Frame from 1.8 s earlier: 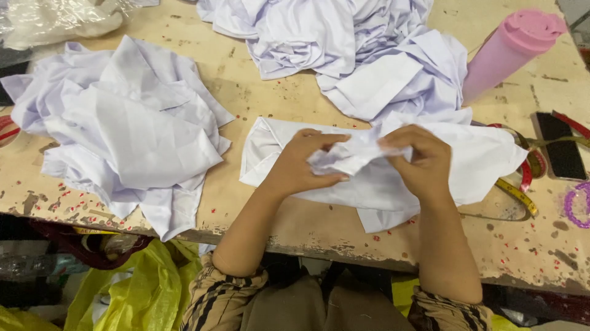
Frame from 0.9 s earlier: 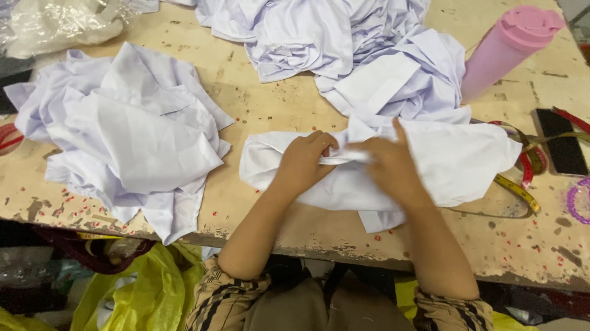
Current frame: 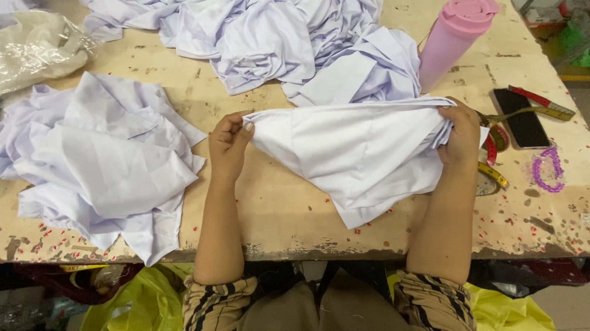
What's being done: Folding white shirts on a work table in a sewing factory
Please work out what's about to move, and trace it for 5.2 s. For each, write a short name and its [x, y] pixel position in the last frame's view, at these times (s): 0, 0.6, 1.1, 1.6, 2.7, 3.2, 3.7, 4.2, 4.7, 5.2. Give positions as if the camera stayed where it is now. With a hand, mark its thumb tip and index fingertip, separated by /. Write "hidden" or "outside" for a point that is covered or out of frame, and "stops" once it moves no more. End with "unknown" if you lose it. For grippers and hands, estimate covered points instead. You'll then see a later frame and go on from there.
white short-sleeved shirt: [360, 154] [359, 155] [356, 162] [307, 191] [310, 198] [303, 171] [332, 173] [282, 191] [303, 182] [309, 182]
yellow and red measuring tape: [496, 143] [496, 143] [496, 143] [496, 143] [502, 154] [492, 158] stops
left hand: [250, 125]/[251, 114] [246, 141]/[253, 134] [325, 180]/[311, 137] [257, 144]/[257, 140] [269, 140]/[266, 114] [163, 108]/[153, 82] [273, 152]/[246, 128] [210, 143]/[220, 124] [198, 143]/[206, 127] [232, 139]/[222, 129]
right hand: [440, 112]/[443, 114] [394, 121]/[399, 137] [423, 159]/[438, 147] [362, 104]/[360, 90] [429, 145]/[431, 135] [410, 154]/[413, 136] [476, 157]/[470, 149] [302, 205]/[300, 182] [399, 120]/[399, 108] [370, 125]/[377, 116]

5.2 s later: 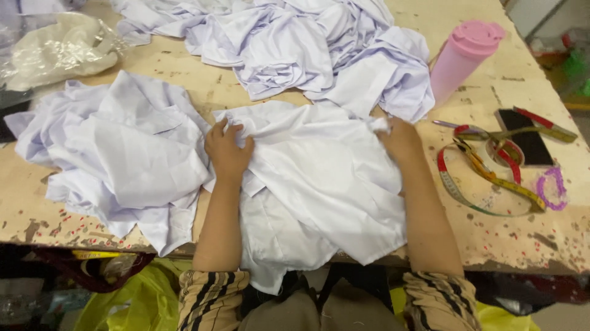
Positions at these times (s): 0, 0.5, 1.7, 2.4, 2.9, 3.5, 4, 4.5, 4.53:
white short-sleeved shirt: [318, 184] [308, 192] [312, 188] [331, 179] [331, 179] [342, 166] [338, 174] [334, 175] [331, 173]
left hand: [248, 138]/[240, 128] [298, 145]/[298, 154] [287, 140]/[295, 142] [295, 149]/[304, 134] [229, 135]/[231, 130] [253, 186]/[246, 184] [253, 169]/[251, 159] [256, 160]/[232, 142] [250, 153]/[225, 135]
right hand: [379, 133]/[387, 125] [338, 183]/[338, 176] [362, 134]/[360, 138] [455, 122]/[447, 115] [413, 142]/[414, 138] [407, 204]/[399, 182] [390, 198]/[383, 187] [377, 204]/[381, 174] [368, 216]/[367, 186]

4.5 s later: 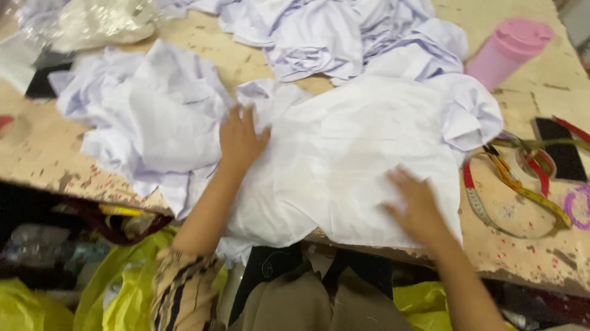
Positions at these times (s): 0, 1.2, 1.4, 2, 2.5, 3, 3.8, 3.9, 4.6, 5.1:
white short-sleeved shirt: [350, 161] [378, 157] [379, 157] [382, 156] [358, 154] [328, 143] [312, 152] [302, 149] stops
left hand: [273, 132]/[251, 111] [278, 171]/[279, 160] [286, 174]/[294, 161] [305, 184]/[309, 178] [290, 158]/[301, 139] [374, 166]/[369, 140] [364, 147]/[363, 137] [363, 143]/[360, 134] [348, 129]/[332, 109] [338, 128]/[325, 113]
right hand: [382, 207]/[385, 178] [349, 150]/[348, 145] [319, 188]/[321, 177] [323, 189]/[325, 179] [443, 132]/[452, 137] [426, 162]/[427, 151] [388, 147]/[382, 139] [380, 149]/[376, 143] [372, 153]/[364, 151] [369, 154]/[376, 149]

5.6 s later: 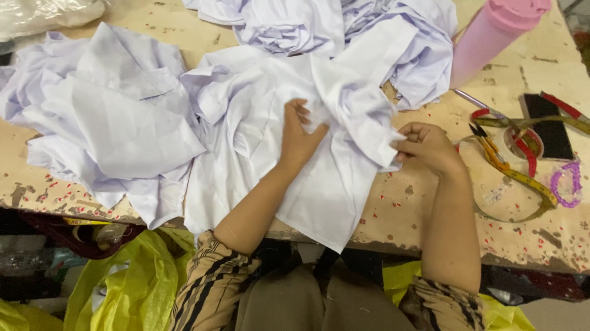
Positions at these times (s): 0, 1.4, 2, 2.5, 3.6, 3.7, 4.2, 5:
white short-sleeved shirt: [286, 147] [296, 148] [331, 139] [315, 112] [392, 167] [384, 167] [361, 120] [347, 137]
left hand: [326, 126]/[304, 103] [348, 128]/[334, 120] [280, 89]/[282, 81] [215, 83]/[216, 76] [320, 197]/[327, 176] [314, 184]/[315, 172] [295, 88]/[287, 75] [287, 128]/[282, 115]
right hand: [395, 147]/[397, 141] [395, 139]/[399, 125] unknown

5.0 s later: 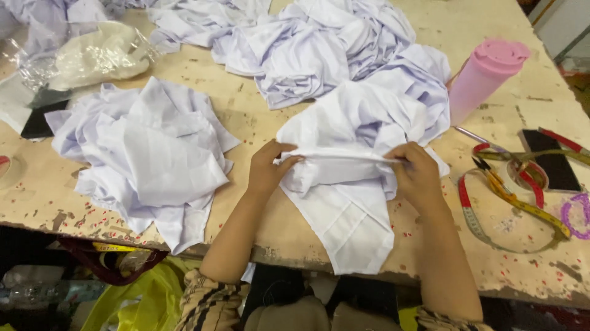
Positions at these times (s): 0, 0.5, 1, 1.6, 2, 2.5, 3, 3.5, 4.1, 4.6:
white short-sleeved shirt: [355, 165] [366, 171] [361, 180] [363, 187] [363, 182] [363, 178] [357, 183] stops
left hand: [301, 157]/[297, 146] [313, 174]/[310, 166] [296, 154]/[294, 143] [321, 177]/[321, 173] [315, 168]/[320, 175] [331, 191]/[333, 156] [295, 169]/[292, 161] [293, 166]/[293, 162] [289, 162]/[288, 158] [288, 163]/[286, 159]
right hand: [393, 161]/[390, 156] [336, 184]/[332, 175] [323, 205]/[317, 202] [342, 180]/[340, 175] [353, 167]/[355, 169] [343, 176]/[344, 176] [394, 166]/[400, 149] [377, 167]/[371, 160] [377, 191]/[376, 156] [363, 210]/[370, 191]

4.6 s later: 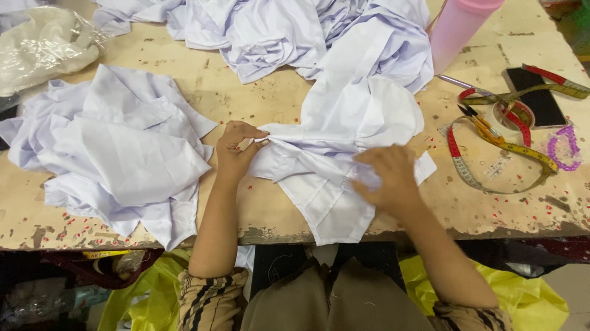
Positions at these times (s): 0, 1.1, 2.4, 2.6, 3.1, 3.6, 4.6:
white short-sleeved shirt: [341, 152] [307, 174] [303, 175] [300, 172] [306, 173] [304, 177] [302, 166]
left hand: [268, 140]/[265, 135] [282, 157]/[279, 148] [276, 115]/[275, 110] [274, 110]/[275, 106] [271, 120]/[272, 114] [272, 120]/[272, 116] [241, 104]/[241, 100]
right hand: [353, 176]/[357, 156] [327, 179]/[331, 138] [354, 165]/[366, 168] [350, 118]/[359, 122] [382, 107]/[385, 102] [364, 100]/[371, 90] [412, 113]/[426, 97]

